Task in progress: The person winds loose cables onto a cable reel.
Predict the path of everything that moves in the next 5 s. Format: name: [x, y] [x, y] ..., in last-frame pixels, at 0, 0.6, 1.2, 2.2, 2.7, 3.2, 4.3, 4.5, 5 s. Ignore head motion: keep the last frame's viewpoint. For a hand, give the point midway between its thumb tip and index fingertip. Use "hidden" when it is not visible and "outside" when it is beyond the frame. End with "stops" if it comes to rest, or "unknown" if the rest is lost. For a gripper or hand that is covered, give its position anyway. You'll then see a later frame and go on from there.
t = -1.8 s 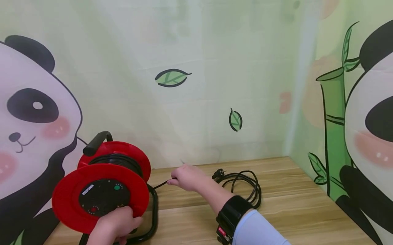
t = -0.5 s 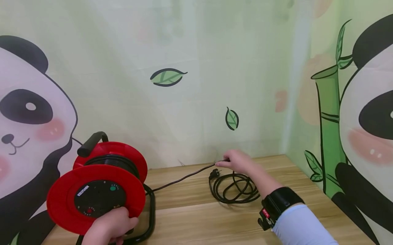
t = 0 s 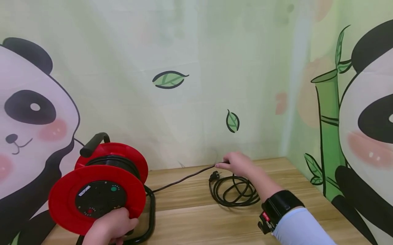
black power cable with plug: [228, 189] [226, 191] [219, 194] [200, 200] [196, 205] [215, 192] [204, 200] [207, 197] [223, 191]
left hand: [137, 219] [134, 221] [121, 224] [83, 217] unknown
right hand: [218, 165] [214, 166] [204, 168] [179, 177] [169, 182] [161, 185] [193, 179] [204, 177] [228, 168]

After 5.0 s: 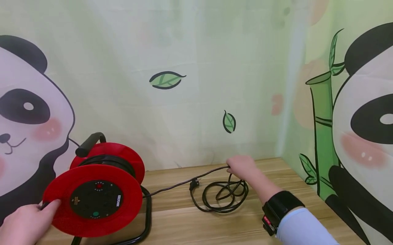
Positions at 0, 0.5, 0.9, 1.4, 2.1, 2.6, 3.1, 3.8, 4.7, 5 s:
black power cable with plug: [220, 191] [228, 185] [234, 185] [237, 187] [236, 187] [233, 188] [231, 189] [227, 190] [221, 193] [219, 194]
left hand: [63, 207] [62, 207] [62, 206] [62, 205] [63, 200] [62, 185] [72, 179] [103, 175] [128, 178] [133, 180]
right hand: [225, 168] [237, 161] [242, 159] [242, 158] [239, 161] [230, 162] [223, 164] [216, 166] [204, 169] [200, 171]

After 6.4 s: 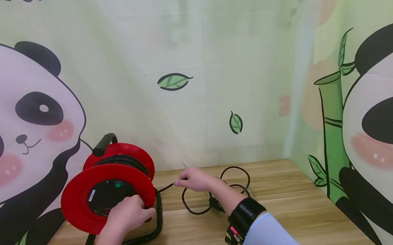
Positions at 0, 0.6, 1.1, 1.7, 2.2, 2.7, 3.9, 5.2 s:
black power cable with plug: [209, 199] [203, 201] [207, 201] [214, 191] [219, 187] [223, 189] [223, 189] [207, 192]
left hand: [150, 209] [144, 216] [145, 217] [145, 217] [144, 217] [144, 217] [142, 219] [112, 221]
right hand: [178, 182] [170, 186] [178, 183] [203, 173] [219, 167] [234, 161] [235, 162] [214, 167]

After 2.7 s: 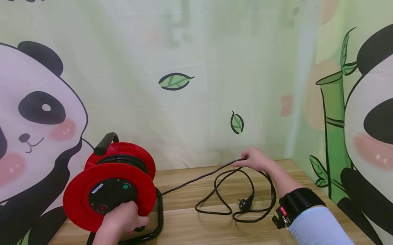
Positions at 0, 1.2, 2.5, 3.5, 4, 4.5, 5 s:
black power cable with plug: [224, 189] [223, 189] [207, 192] [195, 201] [192, 202] [190, 204] [189, 207]
left hand: [145, 216] [143, 218] [114, 220] [88, 215] [83, 210] [82, 200] [83, 185]
right hand: [235, 161] [236, 161] [214, 167] [198, 171] [191, 174] [184, 178] [176, 181]

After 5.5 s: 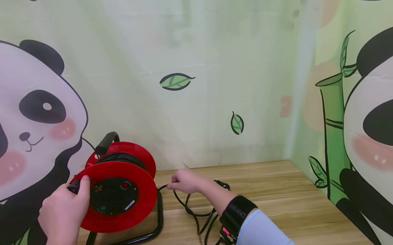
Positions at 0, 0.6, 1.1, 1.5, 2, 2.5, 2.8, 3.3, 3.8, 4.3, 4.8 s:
black power cable with plug: [189, 207] [191, 207] [192, 208] [195, 201] [208, 194] [220, 195] [232, 192] [243, 194] [257, 193] [261, 183] [260, 185]
right hand: [173, 183] [184, 181] [188, 180] [210, 179] [227, 169] [237, 162] [241, 160] [244, 157] [242, 154] [245, 158] [244, 159]

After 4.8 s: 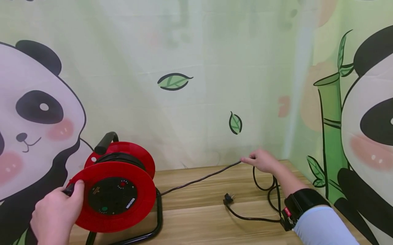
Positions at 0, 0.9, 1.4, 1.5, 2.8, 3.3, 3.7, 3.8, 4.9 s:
black power cable with plug: [258, 185] [244, 192] [235, 193] [234, 193] [217, 194] [209, 201] [203, 207] [201, 208] [198, 214]
left hand: [85, 186] [100, 174] [115, 172] [117, 172] [146, 182] [151, 192] [152, 199] [152, 200] [149, 208]
right hand: [242, 159] [231, 160] [223, 161] [222, 161] [201, 167] [191, 172] [183, 177] [181, 177] [180, 183]

